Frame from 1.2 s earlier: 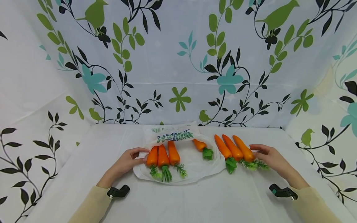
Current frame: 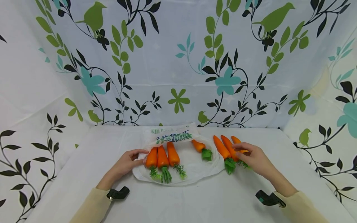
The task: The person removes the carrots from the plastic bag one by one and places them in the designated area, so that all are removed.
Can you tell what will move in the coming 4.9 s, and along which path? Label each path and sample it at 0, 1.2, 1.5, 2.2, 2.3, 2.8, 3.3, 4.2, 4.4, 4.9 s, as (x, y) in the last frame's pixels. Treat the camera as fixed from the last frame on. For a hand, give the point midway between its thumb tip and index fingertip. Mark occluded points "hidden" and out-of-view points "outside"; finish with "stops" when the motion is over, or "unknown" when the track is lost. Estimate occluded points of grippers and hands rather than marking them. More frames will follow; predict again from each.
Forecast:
slender orange carrot with broad leaves: (198, 146) (198, 146) (196, 145) (196, 145) (196, 145) (193, 147) (191, 150) (189, 152) (187, 152) (185, 153)
right hand: (231, 150) (197, 149) (196, 149) (193, 151) (193, 151) (189, 152) (188, 155) (190, 156) (188, 157) (185, 161)

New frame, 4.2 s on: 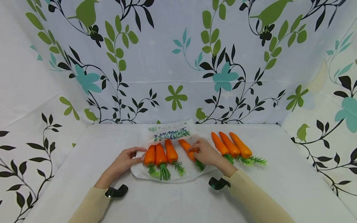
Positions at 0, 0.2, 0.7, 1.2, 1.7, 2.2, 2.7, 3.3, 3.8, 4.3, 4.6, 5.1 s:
slender orange carrot with broad leaves: (187, 149) (185, 150) (183, 151) (184, 151) (190, 151) (198, 151) (207, 152) (222, 154) (235, 157) (252, 155) (256, 150) (263, 149)
right hand: (188, 153) (186, 154) (183, 158) (184, 158) (191, 157) (200, 157) (209, 158) (225, 161) (237, 165) (251, 160) (257, 158) (263, 155)

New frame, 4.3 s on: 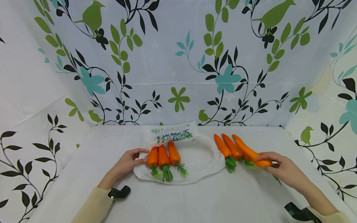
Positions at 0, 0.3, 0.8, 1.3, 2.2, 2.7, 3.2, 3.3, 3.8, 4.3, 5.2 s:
slender orange carrot with broad leaves: (255, 157) (259, 152) (266, 151) (262, 151) (257, 149) stops
right hand: (254, 162) (260, 160) (266, 158) (263, 157) (260, 153) (260, 153) (262, 150) (262, 149) (256, 147) (245, 150) (214, 157)

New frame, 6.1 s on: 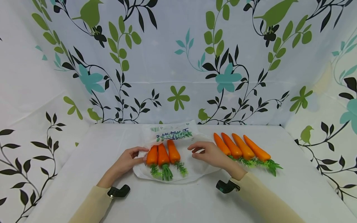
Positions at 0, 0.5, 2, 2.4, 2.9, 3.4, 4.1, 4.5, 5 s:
deep orange carrot with feathery leaves: (173, 151) (173, 151) (173, 151) (173, 151) (174, 152) (177, 152) (186, 153) (194, 154) (204, 155)
right hand: (187, 152) (179, 151) (170, 155) (170, 156) (172, 155) (176, 154) (186, 156) (195, 158) (205, 160)

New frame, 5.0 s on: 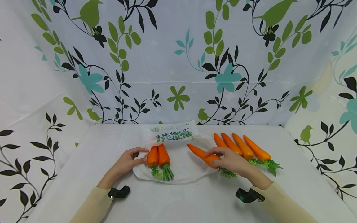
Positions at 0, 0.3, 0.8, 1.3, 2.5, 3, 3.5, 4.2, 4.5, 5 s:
deep orange carrot with feathery leaves: (204, 155) (210, 157) (222, 161) (240, 163) (266, 149) (269, 150) (267, 153) stops
right hand: (205, 160) (213, 161) (228, 164) (245, 163) (268, 152) (272, 152) (269, 155) (266, 153) (267, 152) (271, 150)

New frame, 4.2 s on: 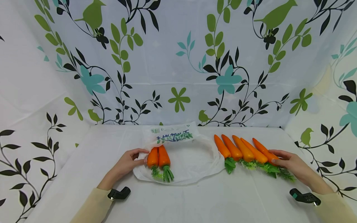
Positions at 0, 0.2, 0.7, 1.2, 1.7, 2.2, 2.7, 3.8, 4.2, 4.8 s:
right hand: (266, 155) (268, 154) (271, 152) (254, 146) (240, 152) (224, 152) (213, 153) (180, 156) (170, 158) (164, 159)

